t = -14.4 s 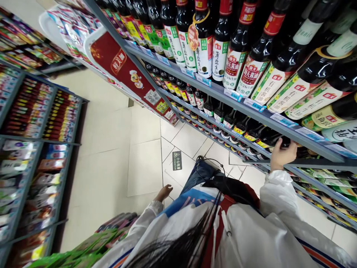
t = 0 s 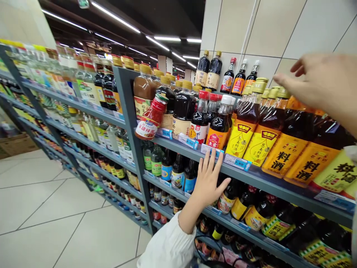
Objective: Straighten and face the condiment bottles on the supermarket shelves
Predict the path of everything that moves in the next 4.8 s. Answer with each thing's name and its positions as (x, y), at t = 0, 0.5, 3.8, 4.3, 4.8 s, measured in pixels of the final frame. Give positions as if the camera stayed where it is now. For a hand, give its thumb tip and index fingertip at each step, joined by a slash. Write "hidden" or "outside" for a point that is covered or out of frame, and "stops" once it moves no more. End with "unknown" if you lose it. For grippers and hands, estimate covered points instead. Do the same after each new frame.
left hand: (227, 177)/(222, 153) (218, 181)/(221, 159) (192, 89)/(192, 81) (194, 86)/(193, 81) (241, 244)/(248, 241)

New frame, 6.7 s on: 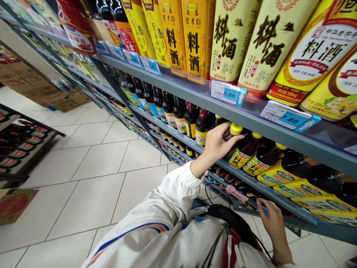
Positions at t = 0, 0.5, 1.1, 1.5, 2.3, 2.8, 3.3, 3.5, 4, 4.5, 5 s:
dark cooking wine bottle with yellow cap and yellow-green label: (228, 143) (222, 163) (214, 193) (218, 178) (213, 145) (225, 146) (227, 144) stops
right hand: (257, 203)/(256, 200) (234, 186)/(238, 175) (224, 224)/(207, 187) (218, 190)/(228, 174) (240, 194)/(248, 183) (239, 193)/(246, 182) (239, 194)/(246, 182) (239, 197)/(245, 184) (303, 212)/(320, 211) (352, 188)/outside unknown

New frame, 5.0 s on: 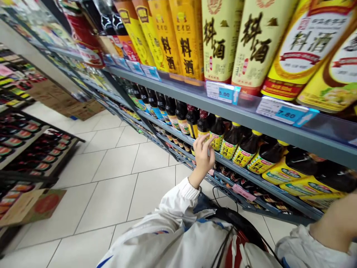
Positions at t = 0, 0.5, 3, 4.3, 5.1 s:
left hand: (211, 146)/(214, 137) (171, 125)/(173, 119) (191, 110)/(192, 110) (175, 101)/(175, 100) (167, 100)/(167, 95)

